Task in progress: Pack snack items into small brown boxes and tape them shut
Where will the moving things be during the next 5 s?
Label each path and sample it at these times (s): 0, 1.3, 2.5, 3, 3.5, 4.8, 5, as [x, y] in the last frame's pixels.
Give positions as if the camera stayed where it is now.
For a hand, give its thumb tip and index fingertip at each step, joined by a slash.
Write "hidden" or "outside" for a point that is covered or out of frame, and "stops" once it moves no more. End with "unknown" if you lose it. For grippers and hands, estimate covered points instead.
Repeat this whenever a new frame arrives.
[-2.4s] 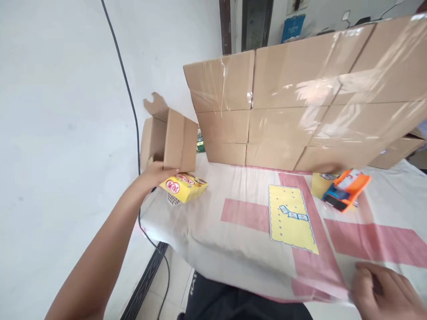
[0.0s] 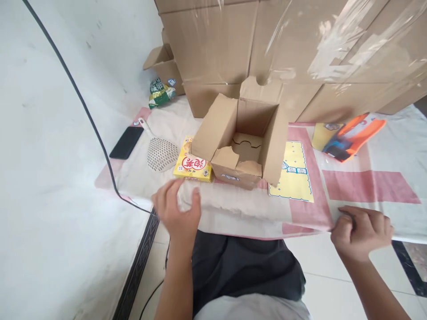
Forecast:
small brown cardboard box: [243, 147] [243, 147] [243, 147] [243, 147] [240, 144] [227, 131] [227, 131]
yellow snack box: [193, 162] [250, 131] [239, 133] stops
left hand: [197, 191]/[183, 177] [255, 149]/[255, 143] unknown
right hand: [346, 217]/[342, 212] [353, 219]/[343, 214] [286, 168]/[282, 161] [286, 166]/[284, 160] [279, 110]/[275, 97] [265, 137]/[275, 105] [265, 138]/[268, 112]

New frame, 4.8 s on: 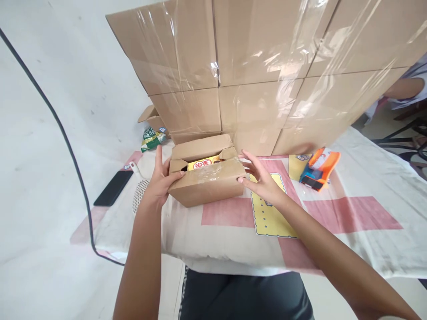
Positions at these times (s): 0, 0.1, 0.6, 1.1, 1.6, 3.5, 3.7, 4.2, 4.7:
small brown cardboard box: [206, 174] [206, 174] [213, 175] [215, 174] [213, 174] [207, 166] [207, 166] hidden hidden
small blue and white sticker: [267, 200] [267, 200] [267, 200] [267, 200] [267, 200] [247, 200] [253, 191] [240, 169] [238, 172]
left hand: [185, 170]/[157, 146] [184, 171]/[160, 144] [217, 190]/[205, 165] [213, 186]/[205, 166] [211, 182]/[206, 165] [246, 198]/[244, 199] [238, 200]/[237, 197] unknown
right hand: [238, 178]/[242, 150] [239, 179]/[238, 156] [239, 180]/[243, 152] [237, 182]/[237, 158] [275, 187]/[269, 179] [252, 198]/[251, 200] [257, 188]/[255, 191] [246, 168]/[240, 172] [236, 174]/[243, 169]

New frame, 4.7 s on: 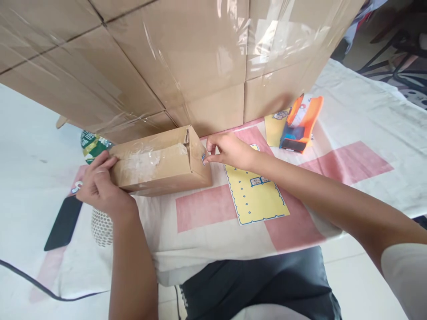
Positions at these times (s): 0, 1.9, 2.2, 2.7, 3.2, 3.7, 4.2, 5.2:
orange and blue tape dispenser: [301, 124] hidden [312, 124] [314, 121] [359, 103] [313, 121] [309, 121] [309, 121]
strip of clear tape: hidden hidden hidden hidden hidden [287, 141] [246, 156] [119, 171]

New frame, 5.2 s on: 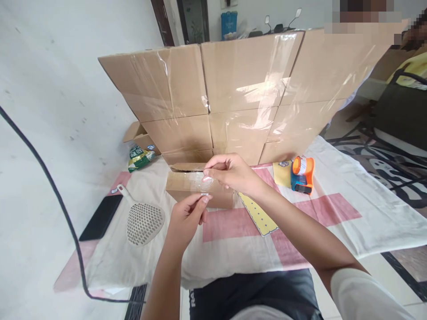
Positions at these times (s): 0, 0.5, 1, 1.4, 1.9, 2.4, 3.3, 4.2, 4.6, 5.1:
small brown cardboard box: [197, 188] [197, 188] [197, 188] [198, 184] [201, 185] [200, 185] [200, 185] [207, 182] stops
strip of clear tape: [207, 185] [202, 181] [202, 174] [203, 177] [204, 177] [202, 176] [204, 176] [201, 179] stops
left hand: [206, 197]/[211, 198] [209, 193]/[208, 196] [205, 185]/[193, 185] [207, 186]/[194, 185] [204, 187]/[197, 185] [203, 192]/[203, 186] [203, 192]/[203, 187] [260, 200]/[260, 196] [302, 185]/[295, 191] [301, 191]/[296, 195]
right hand: [204, 172]/[205, 175] [202, 169]/[204, 175] [201, 160]/[202, 164] [203, 165]/[201, 169] [203, 166]/[204, 159] [198, 162]/[207, 171] [206, 164]/[204, 168] [310, 167]/[307, 176] [303, 177]/[302, 186] [306, 175]/[307, 186]

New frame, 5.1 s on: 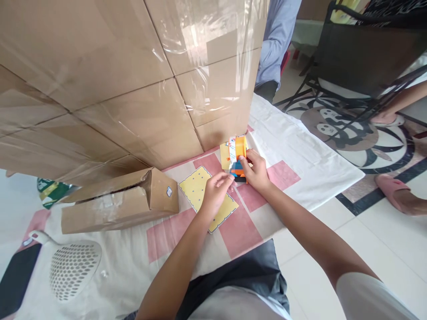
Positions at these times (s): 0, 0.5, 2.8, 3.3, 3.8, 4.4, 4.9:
orange and blue tape dispenser: [238, 157] [239, 157] hidden hidden [246, 144] [252, 156] [256, 149]
left hand: [235, 176]/[234, 181] [238, 178]/[238, 183] [266, 165]/[269, 170] [271, 173]/[275, 171] [261, 163]/[258, 164] [250, 168]/[248, 174] [266, 173]/[260, 176]

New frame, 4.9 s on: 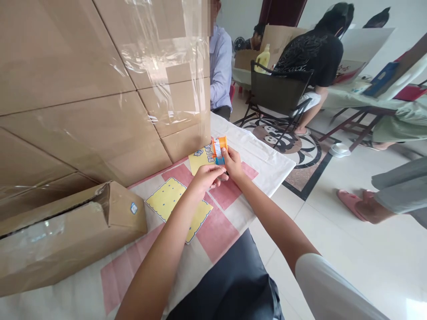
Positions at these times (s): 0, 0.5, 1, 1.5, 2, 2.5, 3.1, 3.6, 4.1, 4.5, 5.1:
small brown cardboard box: [72, 236] [72, 236] [72, 236] [72, 236] [72, 236] [72, 236] [42, 257] [24, 282] stops
orange and blue tape dispenser: [220, 152] [221, 153] [218, 156] [216, 163] [217, 164] [219, 159] [219, 163] stops
yellow dotted sticker sheet: [177, 207] [177, 207] [177, 207] [177, 207] [177, 207] [177, 207] [180, 207] [174, 215] [173, 229] [180, 232] [191, 217]
small blue and white sticker: [182, 204] [182, 204] [182, 204] [182, 204] [182, 204] [182, 204] [182, 204] [182, 204] [179, 219] [185, 222] [165, 212]
left hand: [229, 168]/[226, 173] [221, 158]/[220, 163] [209, 154]/[206, 159] [212, 154]/[208, 159] [216, 156]/[215, 162] [59, 244]/[63, 235] [113, 245]/[106, 225] [181, 233]/[178, 215] [179, 234]/[179, 222] [188, 234]/[189, 230] [162, 226]/[162, 224]
right hand: [222, 147]/[223, 157] [224, 148]/[223, 157] [220, 151]/[222, 160] [219, 153]/[216, 160] [219, 152]/[217, 159] [222, 152]/[220, 153] [197, 200]/[198, 197] unknown

